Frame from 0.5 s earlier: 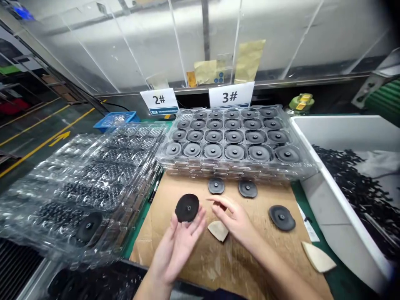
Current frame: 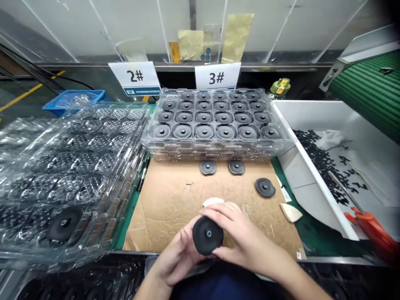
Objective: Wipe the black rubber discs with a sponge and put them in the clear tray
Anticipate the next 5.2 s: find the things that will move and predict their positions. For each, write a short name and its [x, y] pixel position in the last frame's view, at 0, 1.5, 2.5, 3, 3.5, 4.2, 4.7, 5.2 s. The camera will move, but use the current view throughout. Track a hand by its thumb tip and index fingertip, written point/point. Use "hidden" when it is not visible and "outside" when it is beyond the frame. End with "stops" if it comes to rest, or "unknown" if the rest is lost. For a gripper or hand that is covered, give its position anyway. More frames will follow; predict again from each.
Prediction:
black rubber disc: [208, 235] [189, 226] hidden [202, 235] [193, 228] [201, 242] [207, 244] [209, 255]
cream wedge sponge: [213, 202] [195, 247] [211, 220] [207, 234] [203, 248] [198, 215] [238, 214] [201, 252]
left hand: [190, 227]/[211, 218] [189, 231]/[191, 207] unknown
right hand: [215, 248]/[200, 216] [196, 249]/[180, 238] [221, 243]/[200, 234] [223, 226]/[213, 219] [204, 251]/[186, 237] [219, 221]/[198, 216] [240, 224]/[229, 209] [221, 266]/[196, 268]

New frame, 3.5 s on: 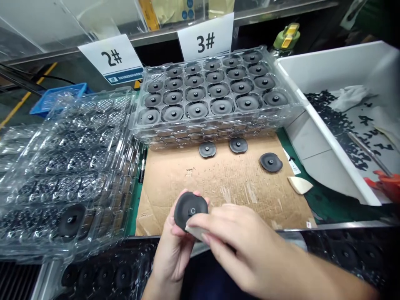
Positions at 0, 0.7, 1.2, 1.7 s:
black rubber disc: [191, 212] [199, 225] [205, 227] [209, 237]
cream wedge sponge: [198, 232] [189, 199] [237, 193] [195, 238]
left hand: [184, 219]/[191, 193] [180, 231]/[195, 201] [184, 232]/[205, 203] [209, 226]/[219, 213]
right hand: [200, 235]/[180, 223] [214, 203]/[191, 201] [240, 202]/[228, 188] [218, 250]/[192, 253]

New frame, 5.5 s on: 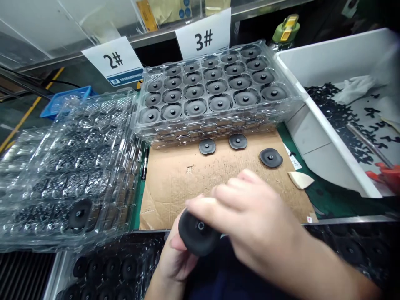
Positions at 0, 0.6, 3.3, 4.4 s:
black rubber disc: [199, 230] [196, 212] [196, 222] [185, 213]
cream wedge sponge: [191, 203] [222, 191] [168, 207] [174, 224]
left hand: [191, 227]/[200, 205] [176, 225]/[194, 190] [179, 228]/[195, 198] [176, 220]/[185, 192]
right hand: [205, 215]/[184, 214] [231, 192]/[219, 186] [202, 206]/[177, 208] [198, 231]/[176, 221]

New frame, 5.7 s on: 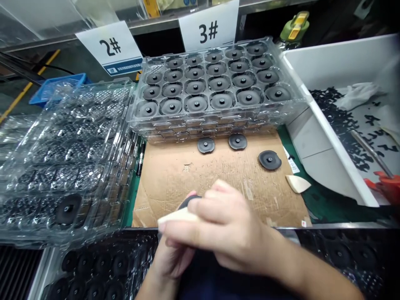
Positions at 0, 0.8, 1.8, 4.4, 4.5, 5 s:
black rubber disc: [189, 205] [194, 211] [205, 231] [262, 151] [241, 176] [201, 214]
cream wedge sponge: [176, 217] [212, 186] stops
left hand: [180, 223]/[191, 195] [202, 228]/[152, 189] [219, 266]/[181, 186] [197, 221]/[195, 201] [201, 230]/[196, 206] [206, 230]/[193, 196]
right hand: [203, 211]/[179, 209] [223, 189]/[214, 183] [219, 245]/[212, 235] [252, 167]/[240, 138] [242, 182]/[228, 156] [208, 196]/[204, 181]

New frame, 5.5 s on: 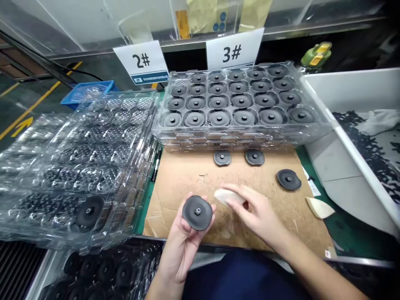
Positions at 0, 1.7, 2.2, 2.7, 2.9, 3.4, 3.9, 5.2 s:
black rubber disc: [198, 212] [218, 230] [212, 223] [203, 211] [204, 210] [210, 213] [208, 224] [224, 234]
cream wedge sponge: [227, 197] [246, 206] [246, 206] [246, 206] [243, 205] [238, 213] [207, 205] [238, 208]
left hand: [185, 217]/[191, 196] [201, 234]/[211, 204] [193, 227]/[205, 202] [189, 213]/[194, 195] [189, 212]/[192, 196] [199, 215]/[203, 194] [212, 223]/[212, 203] [220, 237]/[223, 209]
right hand: [228, 207]/[219, 195] [310, 282]/[286, 262] unknown

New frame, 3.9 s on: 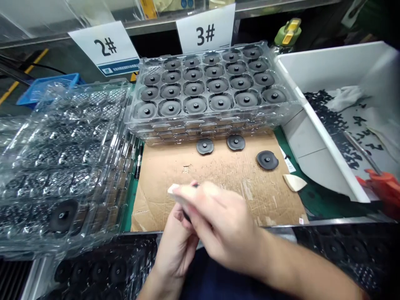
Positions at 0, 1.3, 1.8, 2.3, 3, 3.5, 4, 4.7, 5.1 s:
black rubber disc: [188, 212] [201, 219] [203, 222] [189, 226] [191, 200] [195, 215] [197, 227] [193, 216] [189, 214]
cream wedge sponge: [177, 193] [219, 193] [197, 201] [159, 217] [179, 215] [211, 210] [174, 216] [216, 200] [208, 202]
left hand: [191, 210]/[192, 192] [196, 222]/[200, 196] [205, 226]/[201, 197] [190, 216]/[189, 192] [188, 212]/[187, 192] [193, 220]/[189, 193] [194, 223]/[199, 199] [186, 223]/[192, 194] [185, 221]/[182, 194]
right hand: [201, 219]/[183, 200] [228, 193]/[215, 188] [216, 208]/[191, 208] [195, 214]/[167, 211] [201, 219]/[181, 208] [218, 217]/[200, 215] [207, 207]/[185, 206] [218, 206]/[204, 189] [213, 208]/[194, 198]

